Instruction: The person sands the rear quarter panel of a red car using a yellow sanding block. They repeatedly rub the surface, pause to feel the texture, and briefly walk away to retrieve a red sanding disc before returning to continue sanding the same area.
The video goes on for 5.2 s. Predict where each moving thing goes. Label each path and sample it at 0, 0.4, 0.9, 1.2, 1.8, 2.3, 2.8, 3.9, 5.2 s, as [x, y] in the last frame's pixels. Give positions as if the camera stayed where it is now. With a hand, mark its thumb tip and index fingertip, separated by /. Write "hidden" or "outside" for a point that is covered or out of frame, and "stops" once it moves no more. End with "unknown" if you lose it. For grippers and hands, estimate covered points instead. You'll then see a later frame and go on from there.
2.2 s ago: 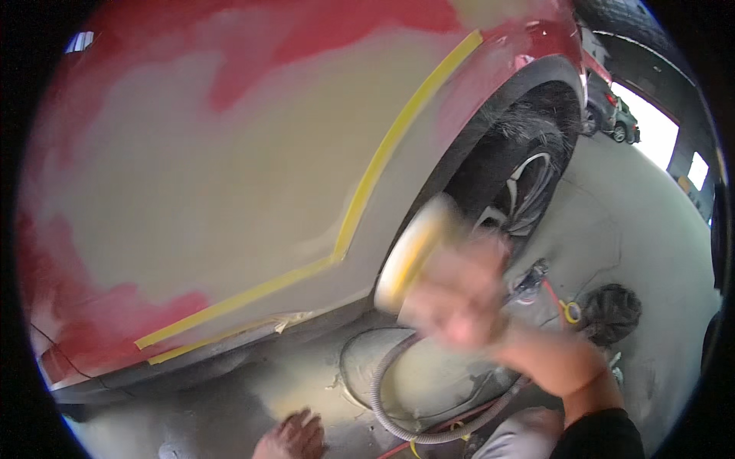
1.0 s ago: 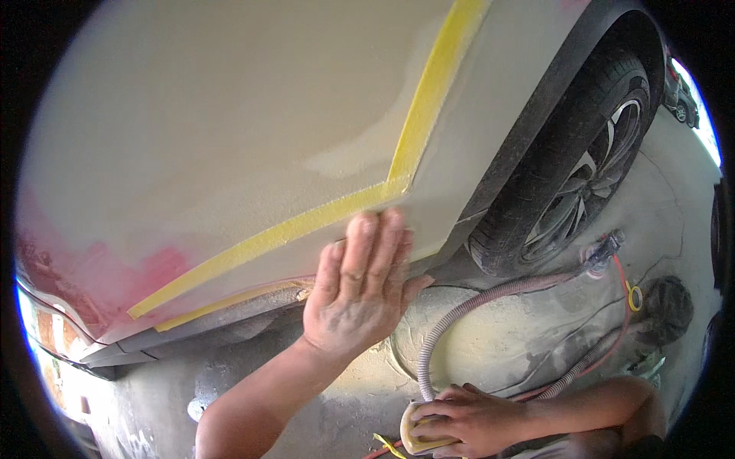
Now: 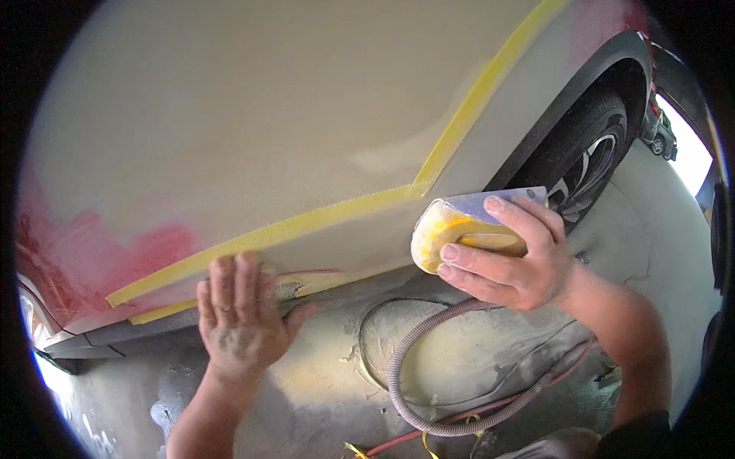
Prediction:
yellow sanding block: [471, 231] [453, 225] [310, 241] [398, 208] [202, 256] [316, 203] [382, 201] [436, 404] [428, 396]
left hand: [298, 305]/[254, 262] [254, 336]/[192, 294] [265, 404]/[230, 349] [246, 423]/[217, 382] [314, 446]/[274, 404] [317, 450]/[280, 413] [320, 456]/[284, 417] [358, 302]/[375, 240] [580, 119]/[581, 25]
right hand: [455, 277]/[443, 266] [443, 266]/[427, 260] [328, 290]/[290, 281] [391, 250]/[363, 250] [248, 303]/[201, 293] [338, 267]/[297, 264] [374, 267]/[339, 255] [446, 435]/[432, 419] [433, 421]/[426, 405]

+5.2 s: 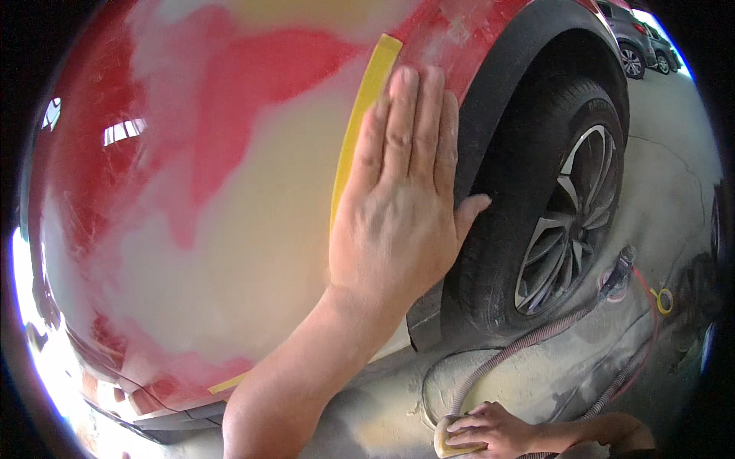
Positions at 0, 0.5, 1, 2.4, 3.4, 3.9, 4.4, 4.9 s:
long yellow masking tape strip: [347, 166] [347, 166] [329, 264] [297, 332] [283, 372] [310, 338] outside [350, 429]
left hand: [485, 197]/[439, 97] [333, 216]/[351, 185] [365, 70]/[378, 54] outside outside/[255, 446] [308, 363]/[294, 372] outside [300, 447]/[308, 434]
right hand: [462, 458]/[450, 446] outside/[456, 446] [464, 451]/[458, 431] outside/[457, 448] outside/[458, 448] outside/[454, 455] outside/[449, 450] outside/[449, 450]

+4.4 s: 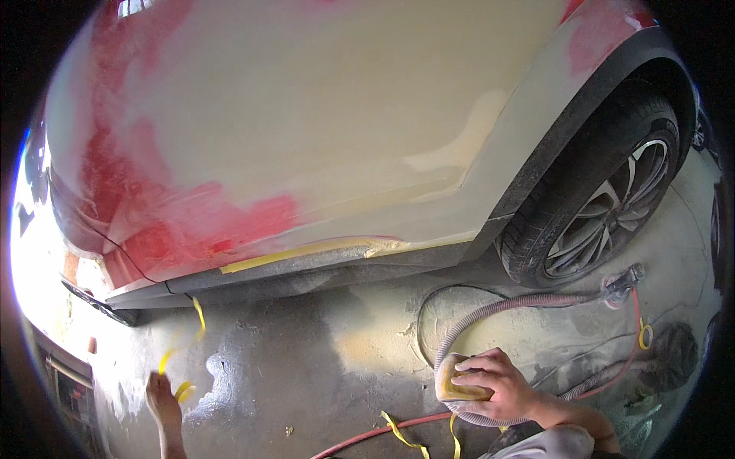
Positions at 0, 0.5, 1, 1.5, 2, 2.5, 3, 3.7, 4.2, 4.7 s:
yellow sanding block: [461, 379] [461, 377] [472, 377] [470, 375] [459, 367] [457, 367] [462, 370] [530, 287] [440, 213] [341, 236]
long yellow masking tape strip: [184, 361] [334, 334] [414, 324] stops
left hand: [165, 379]/[170, 386] [305, 341]/[321, 325] [500, 149]/[497, 26] [523, 183]/[484, 102] [560, 150]/[534, 66] [562, 155]/[541, 79] [513, 201]/[483, 148] [408, 254]/[365, 213] [331, 273]/[276, 243] [260, 296]/[238, 272]
right hand: [459, 409]/[456, 381] [460, 407]/[455, 380] [472, 404]/[473, 381] [470, 403]/[471, 380] [456, 397]/[460, 370] [456, 396]/[458, 369] [461, 401]/[463, 371] [511, 333]/[538, 279] [423, 247]/[435, 211] [334, 277]/[319, 243]

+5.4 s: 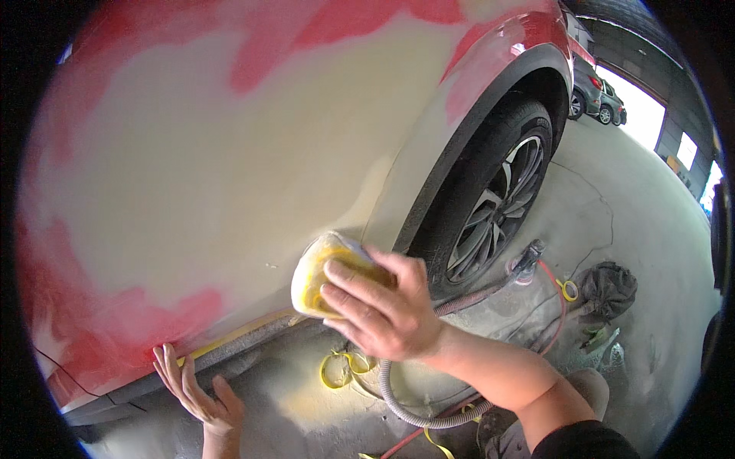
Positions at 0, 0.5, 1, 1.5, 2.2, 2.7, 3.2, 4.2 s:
yellow sanding block: [335, 279] [440, 99] [468, 59] [416, 141] [498, 55] [430, 115] [367, 211] [379, 227]
right hand: [333, 321]/[329, 282] [421, 137]/[444, 82] [453, 85]/[474, 43] [406, 196]/[410, 154] [456, 95]/[474, 51] [428, 159]/[433, 119] [387, 236]/[377, 212] [376, 251]/[369, 232]

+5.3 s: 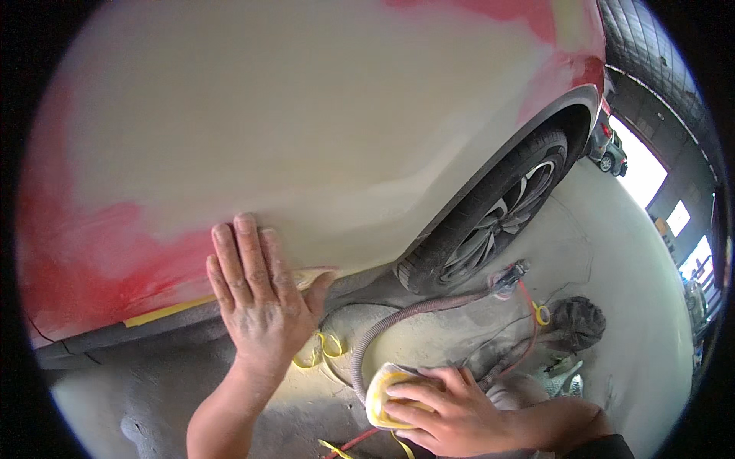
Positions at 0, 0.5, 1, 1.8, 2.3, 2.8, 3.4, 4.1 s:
yellow sanding block: [399, 397] [426, 406] [433, 405] hidden hidden hidden hidden hidden
left hand: [322, 273]/[259, 227] [397, 252]/[359, 209] [356, 262]/[336, 221] unknown
right hand: [403, 434]/[385, 409] [432, 442]/[422, 424] [423, 445]/[414, 429] unknown

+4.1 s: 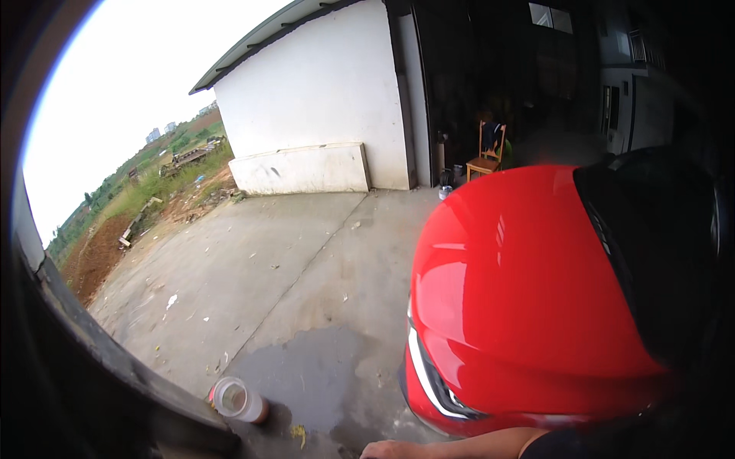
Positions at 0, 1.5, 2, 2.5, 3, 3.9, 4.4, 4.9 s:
yellow sanding block: hidden [338, 222] [387, 179] [407, 176] [420, 160] hidden hidden [424, 158]
dark bottle with red cap: hidden hidden hidden hidden hidden [426, 137] [436, 137] [447, 138]
left hand: [337, 451]/[318, 443] [342, 224]/[337, 226] [391, 180]/[385, 182] [411, 175]/[408, 179] [424, 158]/[418, 163] [440, 148]/[433, 154] [445, 163]/[442, 172] [426, 153]/[420, 164]
right hand: outside [411, 182]/[416, 184] [452, 170]/[457, 171] [469, 151]/[473, 152] [462, 138]/[464, 139] [427, 132]/[427, 133] [434, 129]/[435, 130] [446, 136]/[448, 138]

